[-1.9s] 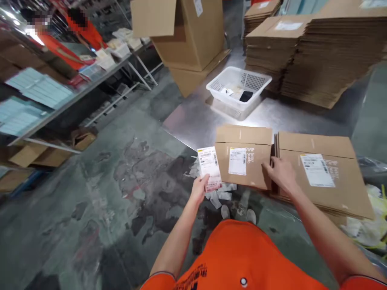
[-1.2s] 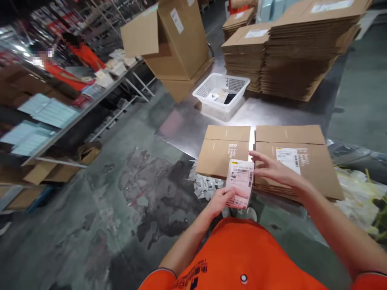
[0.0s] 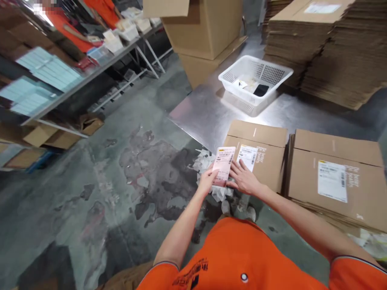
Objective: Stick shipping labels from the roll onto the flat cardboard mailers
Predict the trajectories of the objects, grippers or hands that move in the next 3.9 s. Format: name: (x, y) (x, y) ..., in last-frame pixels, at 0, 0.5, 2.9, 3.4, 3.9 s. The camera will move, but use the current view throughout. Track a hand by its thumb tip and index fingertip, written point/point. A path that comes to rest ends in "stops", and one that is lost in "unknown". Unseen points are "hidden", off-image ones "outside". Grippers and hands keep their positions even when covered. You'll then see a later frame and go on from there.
strip of shipping labels: (223, 166) (228, 174) (226, 170) (242, 181) (224, 167)
flat cardboard mailer: (255, 155) (263, 154) (348, 178) stops
left hand: (219, 171)/(220, 169) (231, 180)/(230, 181) (221, 174)/(221, 172) (234, 183)/(234, 182) (226, 172)/(222, 171)
right hand: (229, 179)/(227, 165) (293, 164)/(297, 152) (254, 169)/(263, 159) (268, 168)/(277, 157) (269, 156)/(271, 150)

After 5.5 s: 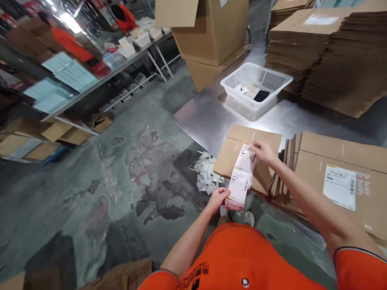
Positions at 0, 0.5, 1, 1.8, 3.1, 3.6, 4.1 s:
strip of shipping labels: (238, 189) (231, 186) (234, 197) (221, 173) (287, 228) (286, 225) (284, 221)
stack of labeled cardboard mailers: (336, 193) (336, 193) (336, 193) (336, 193) (314, 192) (321, 194) (346, 139)
flat cardboard mailer: (249, 158) (249, 158) (249, 158) (247, 158) (336, 192) (347, 191) (379, 124)
left hand: (232, 189)/(230, 193) (230, 183)/(231, 176) (229, 203)/(228, 204) (215, 177)/(216, 177) (288, 224)/(277, 225) unknown
right hand: (247, 148)/(249, 153) (230, 175)/(233, 181) (246, 151)/(250, 147) (260, 173)/(270, 170) outside/(362, 230) (341, 248)/(340, 250) (343, 152)/(331, 150)

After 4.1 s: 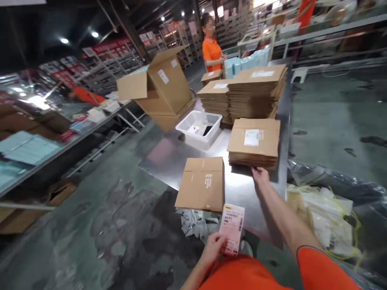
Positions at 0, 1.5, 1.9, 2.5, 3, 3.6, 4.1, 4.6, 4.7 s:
strip of shipping labels: (231, 229) (178, 233) (175, 204) (194, 212) (185, 215) (191, 232) (179, 204) (194, 208) (196, 210)
stack of labeled cardboard mailers: (254, 147) (245, 148) stops
flat cardboard mailer: (255, 136) (229, 137) (229, 137) hidden hidden hidden hidden hidden hidden
flat cardboard mailer: (201, 184) (201, 184) (201, 181) (244, 135) (231, 135) (231, 135) (231, 135) hidden hidden
flat cardboard mailer: hidden hidden hidden (198, 181) (198, 181) (198, 181) (198, 182) (244, 130) (243, 133)
left hand: (228, 237)/(228, 242) (176, 238)/(181, 241) (175, 206)/(180, 207) (192, 217)/(199, 218) (183, 208)/(184, 206) (186, 236)/(186, 242) (176, 210)/(179, 211) (188, 214)/(194, 218) (191, 215)/(197, 217)
right hand: (251, 157)/(247, 158) (193, 177)/(196, 168) (200, 198)/(201, 189) (247, 144)/(258, 136) (185, 209)/(194, 214) (196, 177)/(198, 169) (207, 192)/(211, 185) (261, 141)/(263, 143) (249, 140)/(259, 136)

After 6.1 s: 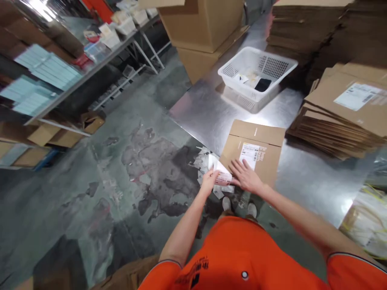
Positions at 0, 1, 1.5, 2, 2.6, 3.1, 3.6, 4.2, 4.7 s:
strip of shipping labels: (220, 171) (255, 182) (261, 199) (244, 183) (212, 174) (235, 182) (260, 191) (244, 184) (216, 177)
flat cardboard mailer: (253, 154) (354, 99) (352, 96) (352, 96) (352, 96) (352, 96) hidden hidden hidden
flat cardboard mailer: hidden (253, 154) (253, 154) (253, 154) (253, 154) (254, 158) (345, 95) stops
left hand: (220, 171)/(221, 173) (250, 188)/(248, 189) (256, 203)/(251, 191) (243, 183)/(238, 187) (212, 183)/(214, 185) (230, 188)/(231, 187) (254, 199)/(253, 202) (242, 181)/(238, 184) (216, 184)/(217, 186)
right hand: (232, 178)/(229, 165) outside (264, 186)/(265, 189) (251, 155)/(253, 159) (229, 170)/(229, 158) (294, 170)/(292, 166) (294, 162)/(292, 148) (247, 166)/(249, 171) (238, 156)/(241, 145)

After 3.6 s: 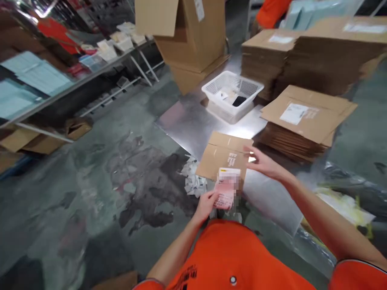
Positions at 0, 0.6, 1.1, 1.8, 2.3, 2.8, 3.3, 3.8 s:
strip of shipping labels: (226, 188) (216, 184) (193, 180) (206, 182) (221, 191) (215, 185) (211, 186) (201, 196)
flat cardboard mailer: (225, 158) (225, 158) (225, 158) (271, 130) (294, 107) stops
left hand: (220, 194)/(221, 199) (214, 181)/(212, 185) (193, 186)/(195, 188) (204, 188)/(207, 190) (221, 195)/(221, 190) (215, 181)/(211, 186) (209, 183)/(209, 186) (197, 194)/(198, 198)
right hand: (248, 162)/(249, 151) (218, 168)/(221, 172) (214, 160)/(217, 151) (292, 149)/(289, 149) (222, 178)/(227, 179) (220, 165)/(223, 170) (209, 172)/(213, 177) (221, 154)/(225, 145)

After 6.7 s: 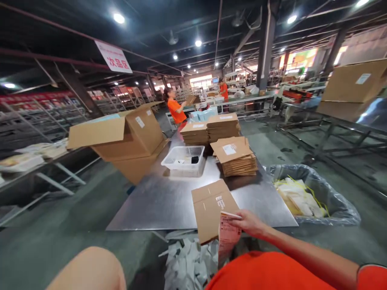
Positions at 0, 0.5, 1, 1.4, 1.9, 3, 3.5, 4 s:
strip of shipping labels: (229, 234) (236, 231) (228, 208) (229, 223) (228, 233) (198, 230) (202, 237) hidden
flat cardboard mailer: (214, 209) (214, 209) (214, 209) (214, 209) (214, 209) (214, 209) (217, 197) (232, 145)
right hand: (229, 223)/(232, 229) (233, 222)/(236, 230) (227, 203)/(227, 210) (225, 215)/(233, 218) (222, 220)/(227, 226) (216, 228)/(210, 221) (234, 195)/(232, 189) (231, 167)/(227, 159)

